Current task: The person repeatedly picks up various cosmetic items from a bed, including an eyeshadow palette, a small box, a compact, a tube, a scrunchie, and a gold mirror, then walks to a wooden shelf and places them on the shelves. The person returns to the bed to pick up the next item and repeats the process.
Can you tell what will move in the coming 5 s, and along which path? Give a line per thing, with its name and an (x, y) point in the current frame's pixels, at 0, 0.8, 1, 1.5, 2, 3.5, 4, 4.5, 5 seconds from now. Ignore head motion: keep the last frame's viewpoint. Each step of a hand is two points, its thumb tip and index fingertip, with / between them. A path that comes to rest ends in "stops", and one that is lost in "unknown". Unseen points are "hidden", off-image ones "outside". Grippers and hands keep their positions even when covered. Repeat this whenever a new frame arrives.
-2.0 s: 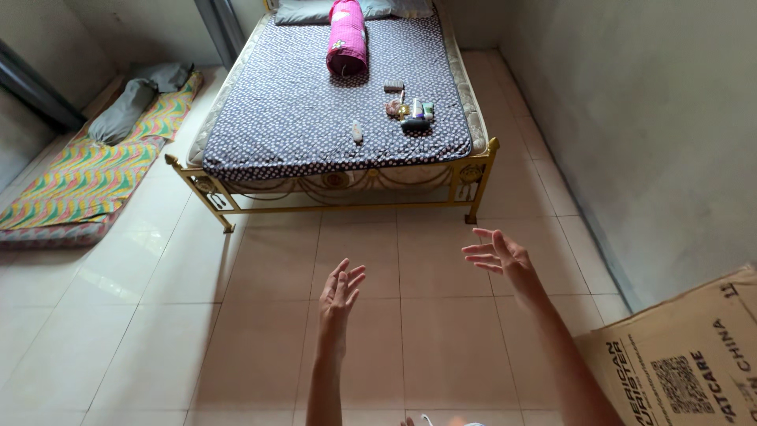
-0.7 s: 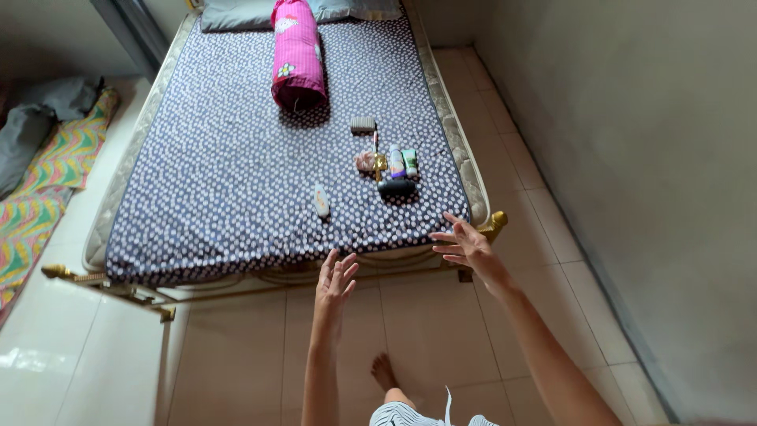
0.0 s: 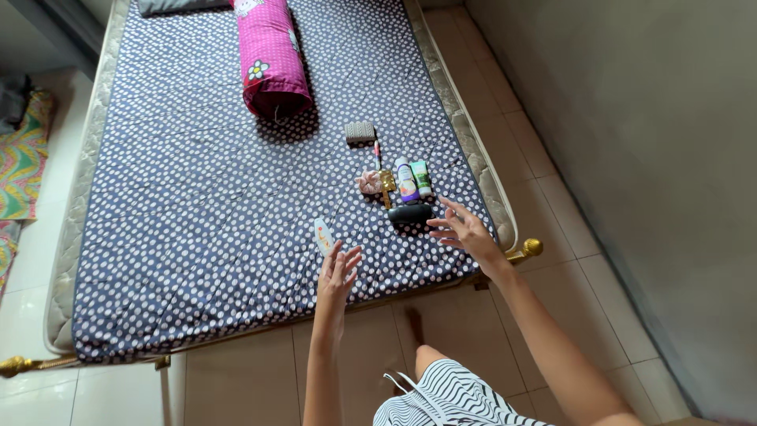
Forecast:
pink scrunchie: (370, 182) (370, 182) (370, 182) (377, 190) (370, 164) (502, 200) (629, 387) outside outside
left hand: (338, 255)/(342, 241) (350, 187)/(353, 189) (360, 197)/(361, 199) (367, 204)/(367, 208) (360, 163)/(364, 164) (484, 189)/(496, 192) (608, 355)/(616, 362) outside outside
right hand: (447, 212)/(441, 200) (394, 169)/(398, 157) (387, 179)/(392, 167) (384, 194)/(387, 184) (379, 160)/(371, 151) (522, 214)/(527, 203) (650, 425)/(659, 410) outside outside

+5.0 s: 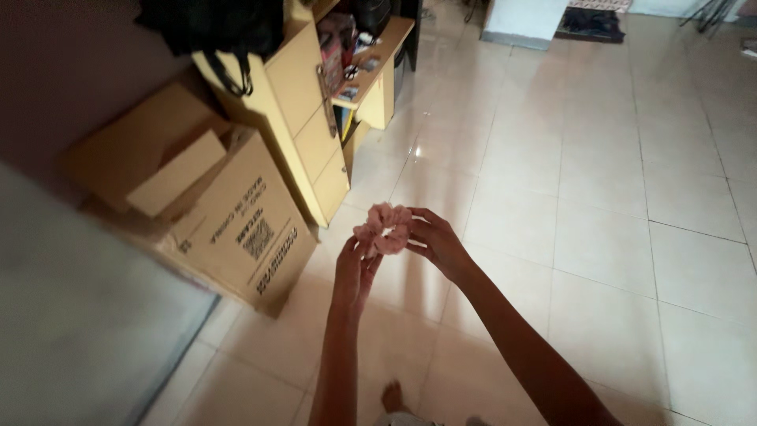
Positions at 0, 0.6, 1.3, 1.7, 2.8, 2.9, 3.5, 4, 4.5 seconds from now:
pink scrunchie: (384, 230) (420, 149) (461, 59) (452, 36) outside outside outside (350, 8) (344, 1)
left hand: (363, 233)/(371, 229) (400, 149)/(407, 152) (446, 61)/(446, 67) (439, 37)/(440, 45) outside (387, 1)/(384, 1) (362, 14)/(361, 18) (347, 21)/(347, 29) (335, 13)/(329, 13)
right hand: (411, 221)/(402, 211) (443, 144)/(437, 135) (482, 55)/(474, 51) (472, 30)/(465, 25) outside outside outside (359, 8)/(353, 10) (356, 8)/(348, 9)

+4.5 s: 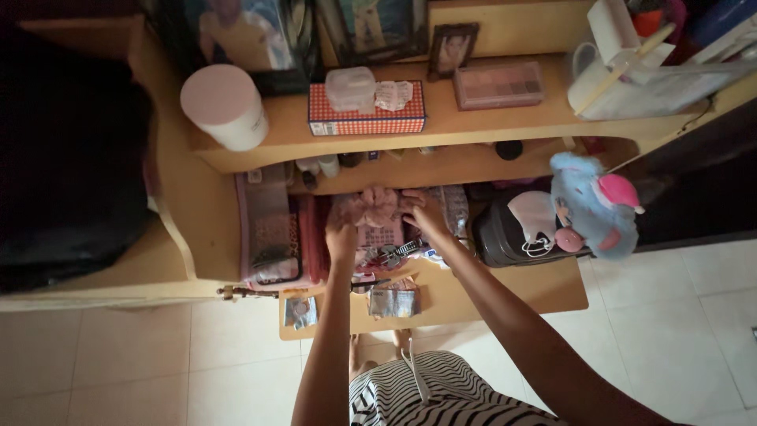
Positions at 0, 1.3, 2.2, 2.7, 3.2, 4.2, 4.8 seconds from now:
pink scrunchie: (377, 205) (277, 356) hidden hidden hidden hidden hidden
left hand: (346, 208)/(344, 197) outside outside outside unknown
right hand: (411, 206)/(404, 192) outside/(163, 401) outside outside unknown

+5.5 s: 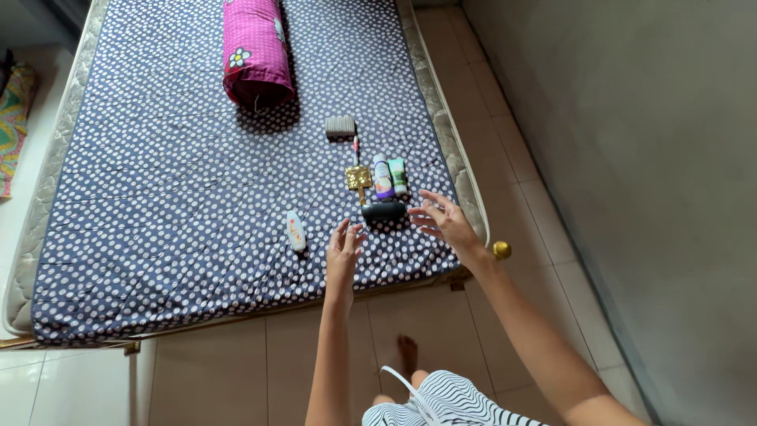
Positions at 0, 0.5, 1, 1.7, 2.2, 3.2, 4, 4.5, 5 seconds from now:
gold hand mirror: (358, 179) (358, 179) (358, 179) (365, 190) (363, 192) (360, 138) (482, 191) (612, 373) outside
left hand: (351, 227)/(349, 219) (339, 180)/(341, 178) (336, 161)/(339, 161) (346, 196)/(348, 199) (344, 198)/(347, 201) (346, 138)/(352, 137) (465, 184)/(482, 181) (587, 354)/(601, 361) outside
right hand: (425, 202)/(420, 193) (399, 151)/(397, 149) (386, 144)/(387, 143) (364, 209)/(376, 210) (361, 212)/(369, 215) (379, 151)/(371, 158) (494, 205)/(491, 200) (624, 414)/(620, 396) outside

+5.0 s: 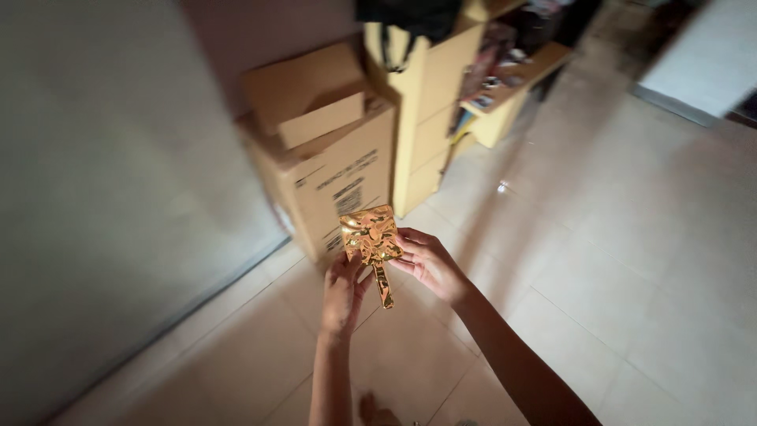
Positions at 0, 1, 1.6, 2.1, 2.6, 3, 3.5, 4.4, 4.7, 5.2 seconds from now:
gold hand mirror: (371, 238) (518, 119) (579, 76) (583, 46) (571, 25) (572, 16) (583, 41) (570, 64) (557, 64) (549, 63)
left hand: (356, 255)/(362, 245) (503, 121)/(511, 123) (565, 78)/(572, 80) (570, 50)/(575, 50) (562, 30)/(566, 30) (570, 18)/(569, 16) (583, 43)/(580, 42) (572, 61)/(566, 64) (564, 61)/(549, 64) (558, 60)/(541, 62)
right hand: (401, 238)/(390, 235) (542, 119)/(534, 119) (610, 68)/(604, 67) (612, 32)/(607, 32) (597, 10)/(592, 12) outside/(592, 2) (606, 22)/(601, 26) (587, 46)/(585, 45) (574, 42)/(576, 42) (566, 40)/(568, 39)

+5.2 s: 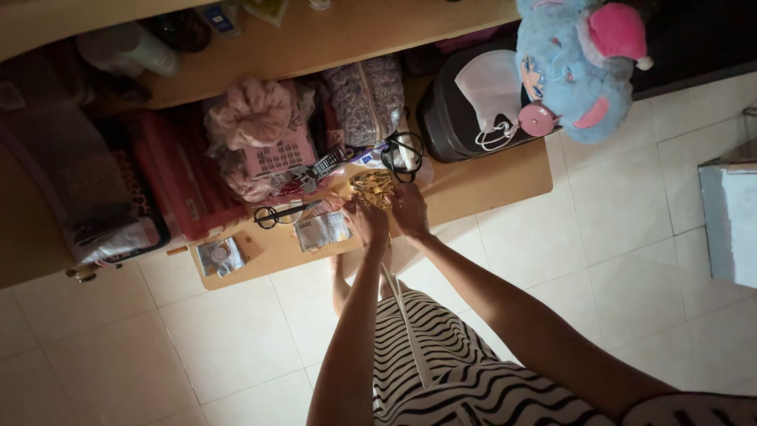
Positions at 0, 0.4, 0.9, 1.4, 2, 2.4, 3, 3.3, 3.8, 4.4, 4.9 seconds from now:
gold hand mirror: (373, 189) (368, 181) (334, 187) (334, 187) hidden hidden hidden hidden hidden hidden hidden
left hand: (373, 207)/(349, 191) (371, 198)/(349, 186) (294, 214)/(268, 199) outside outside outside unknown
right hand: (389, 195)/(395, 195) (386, 187)/(395, 184) (353, 177)/(344, 166) (110, 326)/(95, 281) outside unknown

